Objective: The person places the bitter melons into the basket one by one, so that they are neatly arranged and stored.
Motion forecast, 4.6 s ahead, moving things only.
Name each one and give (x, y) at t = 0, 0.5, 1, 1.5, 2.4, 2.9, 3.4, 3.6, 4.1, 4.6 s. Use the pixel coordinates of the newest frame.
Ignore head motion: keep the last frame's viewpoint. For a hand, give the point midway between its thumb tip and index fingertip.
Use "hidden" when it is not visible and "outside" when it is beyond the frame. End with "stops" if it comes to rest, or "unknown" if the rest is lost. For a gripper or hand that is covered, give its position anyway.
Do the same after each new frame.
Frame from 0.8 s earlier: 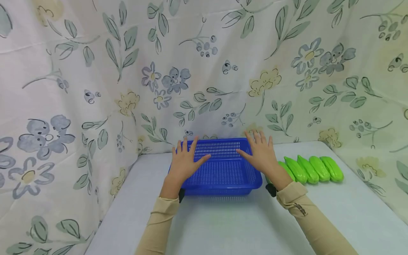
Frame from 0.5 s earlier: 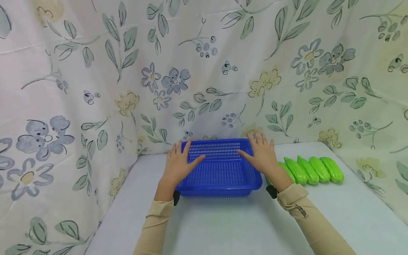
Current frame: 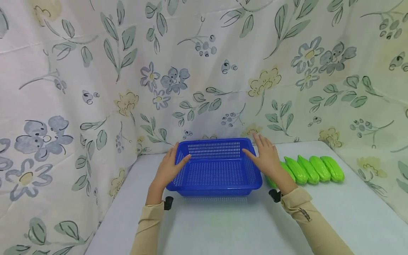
left hand: (182, 150) (177, 151) (174, 155) (173, 157) stops
right hand: (249, 142) (257, 142) (263, 145) (267, 147) unknown

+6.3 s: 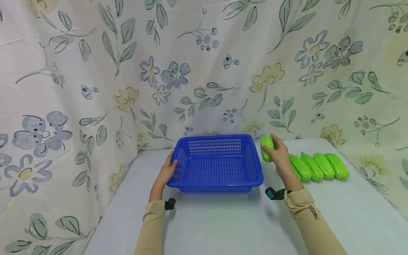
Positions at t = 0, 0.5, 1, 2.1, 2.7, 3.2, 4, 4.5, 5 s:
green bitter melon: (267, 148) (256, 143) (245, 139) (231, 138) (225, 139) (217, 140) (208, 141) (200, 142) (193, 146)

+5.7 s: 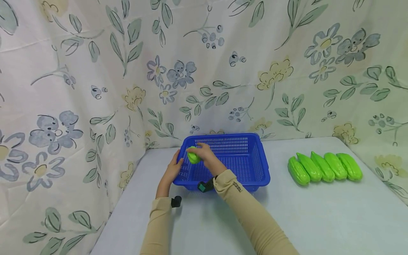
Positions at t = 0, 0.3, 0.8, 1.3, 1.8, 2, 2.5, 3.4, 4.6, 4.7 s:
green bitter melon: (193, 155) (193, 157) (193, 159) (190, 169) (193, 172) stops
right hand: (192, 147) (193, 149) (193, 151) (192, 152) (194, 154) (196, 154) (196, 156) (199, 155) (212, 145) (214, 144)

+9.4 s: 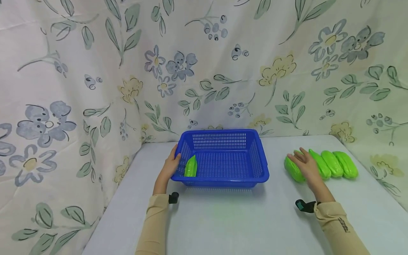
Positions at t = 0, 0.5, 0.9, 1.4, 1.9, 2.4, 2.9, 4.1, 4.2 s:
green bitter melon: (294, 169) (289, 170) (290, 164) (287, 158) (282, 149) (274, 143) (261, 139) (232, 136) (228, 136)
right hand: (297, 151) (287, 161) (288, 155) (286, 147) (281, 139) (273, 133) (260, 128) (231, 126) (227, 127)

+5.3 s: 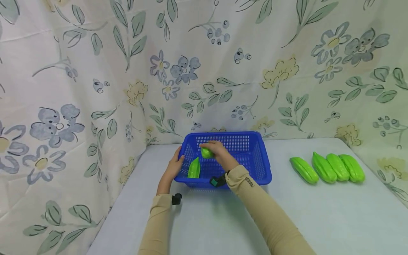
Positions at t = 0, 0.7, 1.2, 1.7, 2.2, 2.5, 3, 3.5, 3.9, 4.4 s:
green bitter melon: (207, 151) (203, 157) (203, 159) (203, 160) (200, 167) (206, 169) stops
right hand: (204, 144) (198, 152) (199, 153) (200, 153) (198, 154) (198, 154) (198, 154) (200, 153) (203, 149) (206, 144)

